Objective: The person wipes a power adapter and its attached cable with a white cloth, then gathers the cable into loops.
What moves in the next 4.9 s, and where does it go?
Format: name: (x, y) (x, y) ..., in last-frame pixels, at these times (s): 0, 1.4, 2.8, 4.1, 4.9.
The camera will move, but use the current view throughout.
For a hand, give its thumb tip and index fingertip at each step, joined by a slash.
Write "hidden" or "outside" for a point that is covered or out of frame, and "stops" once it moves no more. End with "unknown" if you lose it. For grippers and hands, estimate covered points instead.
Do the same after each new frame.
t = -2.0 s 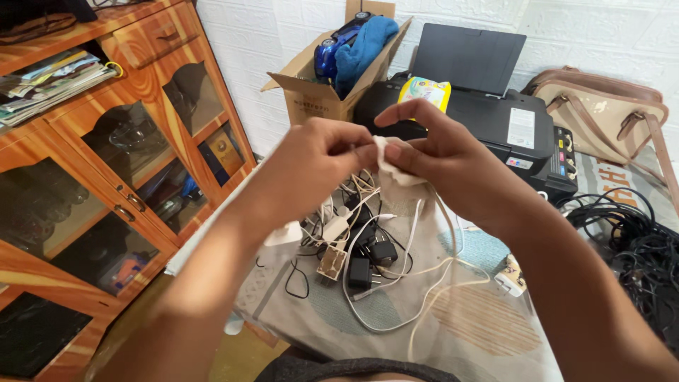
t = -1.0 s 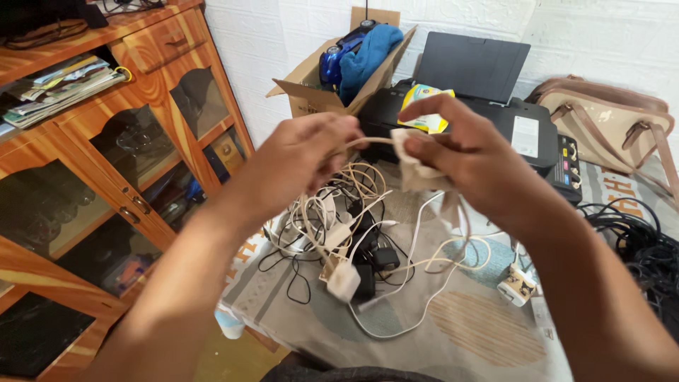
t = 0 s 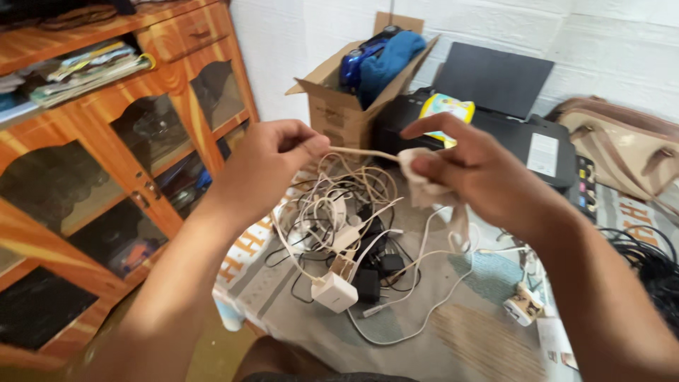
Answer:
white power adapter with attached cable: (334, 293) (343, 285) (291, 261) (354, 289) (347, 284)
white cloth wipe: (428, 180) (358, 220) (428, 212) (509, 212) (468, 206)
left hand: (326, 140)/(326, 151) (289, 203)/(295, 203) (362, 171)/(360, 170) (412, 162)/(410, 165) (371, 162)/(373, 168)
right hand: (412, 158)/(404, 140) (340, 201)/(337, 174) (413, 195)/(408, 171) (491, 192)/(484, 164) (459, 192)/(455, 164)

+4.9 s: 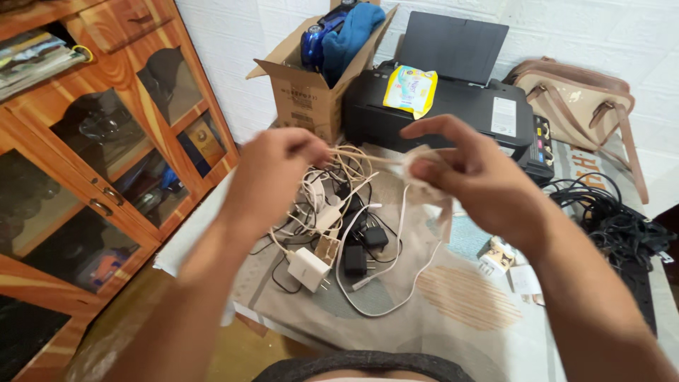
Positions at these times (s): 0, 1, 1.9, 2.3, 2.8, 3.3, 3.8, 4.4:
white cloth wipe: (424, 179) (422, 173) (439, 168) (430, 163) (463, 186) (411, 172) (434, 174) (457, 213)
left hand: (324, 141)/(328, 147) (319, 130)/(319, 138) (318, 122)/(324, 139) (411, 150)/(406, 148) (325, 115)/(328, 137) (390, 156)/(395, 162) (325, 110)/(329, 130) (275, 99)/(279, 113)
right hand: (414, 166)/(410, 139) (409, 161)/(400, 149) (425, 151)/(419, 133) (423, 148)/(415, 127) (453, 166)/(445, 150) (403, 147)/(382, 131) (421, 154)/(415, 142) (441, 177)/(423, 178)

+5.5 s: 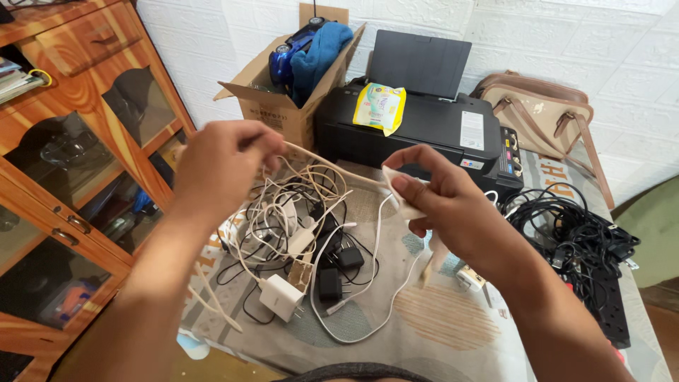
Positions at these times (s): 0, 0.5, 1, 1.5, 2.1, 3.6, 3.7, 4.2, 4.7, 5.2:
white power adapter with attached cable: (281, 297) (279, 301) (288, 297) (300, 306) hidden (283, 298) stops
white cloth wipe: (404, 196) (419, 219) (445, 175) (407, 207) (389, 204) (380, 217) (371, 212) (401, 202) (396, 212) (385, 156)
left hand: (276, 138)/(285, 152) (226, 96)/(235, 114) (370, 153)/(364, 162) (400, 177)/(412, 165) (385, 204)/(389, 196) (341, 184)/(355, 195) (364, 195)/(379, 198) (375, 222)/(365, 180) (352, 173)/(339, 155) (372, 154)/(353, 146)
right hand: (393, 181)/(388, 176) (411, 189)/(393, 186) (481, 155)/(436, 139) (447, 193)/(399, 191) (403, 192)/(388, 187) (415, 206)/(391, 202) (391, 189)/(367, 188) (430, 189)/(409, 181) (421, 179)/(384, 192) (382, 145)/(368, 144)

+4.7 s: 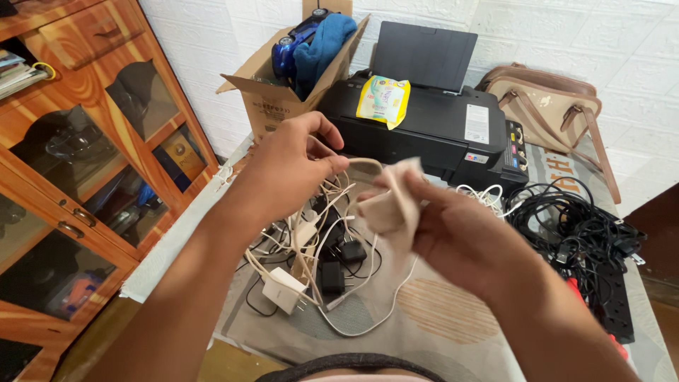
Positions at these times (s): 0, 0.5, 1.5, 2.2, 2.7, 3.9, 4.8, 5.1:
white power adapter with attached cable: (283, 290) (281, 291) (281, 290) (279, 289) (277, 291) (276, 292) (288, 310) (329, 259)
white cloth wipe: (395, 204) (382, 146) (439, 157) (402, 156) (394, 143) (451, 184) (482, 132) (446, 157)
left hand: (350, 164)/(337, 146) (370, 144)/(350, 136) (364, 167)/(345, 195) (361, 169)/(344, 184) (357, 156)/(342, 163) (319, 131)/(318, 151) (321, 199)/(316, 218) (338, 145)/(342, 162)
right hand: (420, 171)/(382, 184) (380, 135)/(366, 135) (430, 147)/(423, 133) (401, 143)/(387, 137) (391, 127)/(379, 131) (443, 159)/(440, 192) (479, 108)/(466, 118) (449, 130)/(435, 131)

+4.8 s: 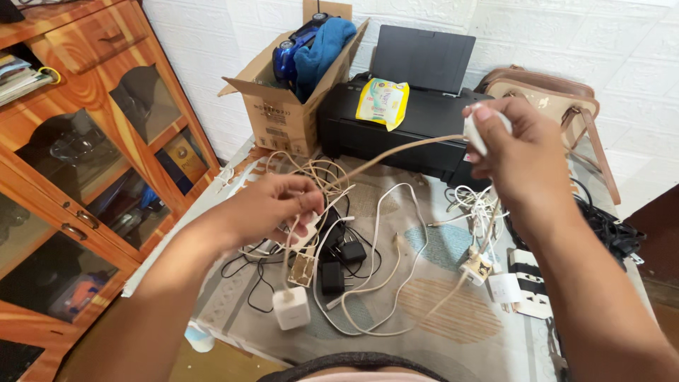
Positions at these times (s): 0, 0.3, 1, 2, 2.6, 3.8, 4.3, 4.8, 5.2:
white power adapter with attached cable: (291, 308) (331, 257) (373, 260) (369, 222) (335, 204) (313, 227) (341, 230) (344, 245) (306, 219)
white cloth wipe: (481, 132) (445, 156) (404, 198) (369, 178) (465, 311) (482, 316) stops
left hand: (323, 199)/(318, 218) (340, 145)/(343, 161) (347, 104)/(359, 110) (378, 187)/(363, 192) (343, 164)/(350, 182) (344, 184)/(337, 219) (371, 187)/(364, 194) (347, 146)/(352, 168) (242, 110)/(263, 124)
right hand: (478, 109)/(465, 119) (448, 130)/(435, 131) (416, 146)/(394, 180) (383, 181)/(373, 184) (467, 297)/(461, 283) (410, 105)/(400, 115) (384, 94)/(353, 102) (377, 111)/(375, 131) (341, 229)/(357, 257)

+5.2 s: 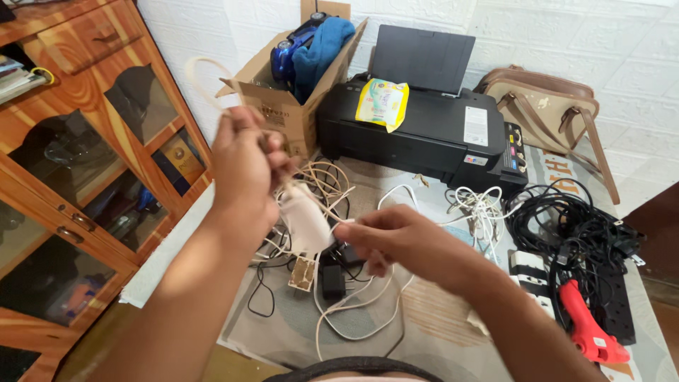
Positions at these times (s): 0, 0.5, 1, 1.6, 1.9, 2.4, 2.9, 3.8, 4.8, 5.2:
white power adapter with attached cable: (306, 221) (287, 270) (284, 289) (273, 267) (218, 265) (211, 306) (254, 334) (244, 333) (186, 308) (274, 327)
left hand: (240, 109)/(262, 123) (293, 159)/(307, 180) (322, 169)/(340, 171) (227, 139)/(246, 180) (97, 140)/(124, 185) (132, 170)/(170, 210) (250, 175)/(292, 229) (203, 152)/(226, 198) (281, 233)/(251, 263) (313, 216)/(307, 257)
right hand: (342, 230)/(358, 259) (374, 113)/(369, 129) (316, 101)/(315, 119) (290, 167)/(279, 184) (260, 234)/(284, 260) (258, 166)/(246, 199) (269, 144)/(298, 167) (370, 190)/(369, 218) (298, 243)/(282, 243) (327, 184)/(313, 183)

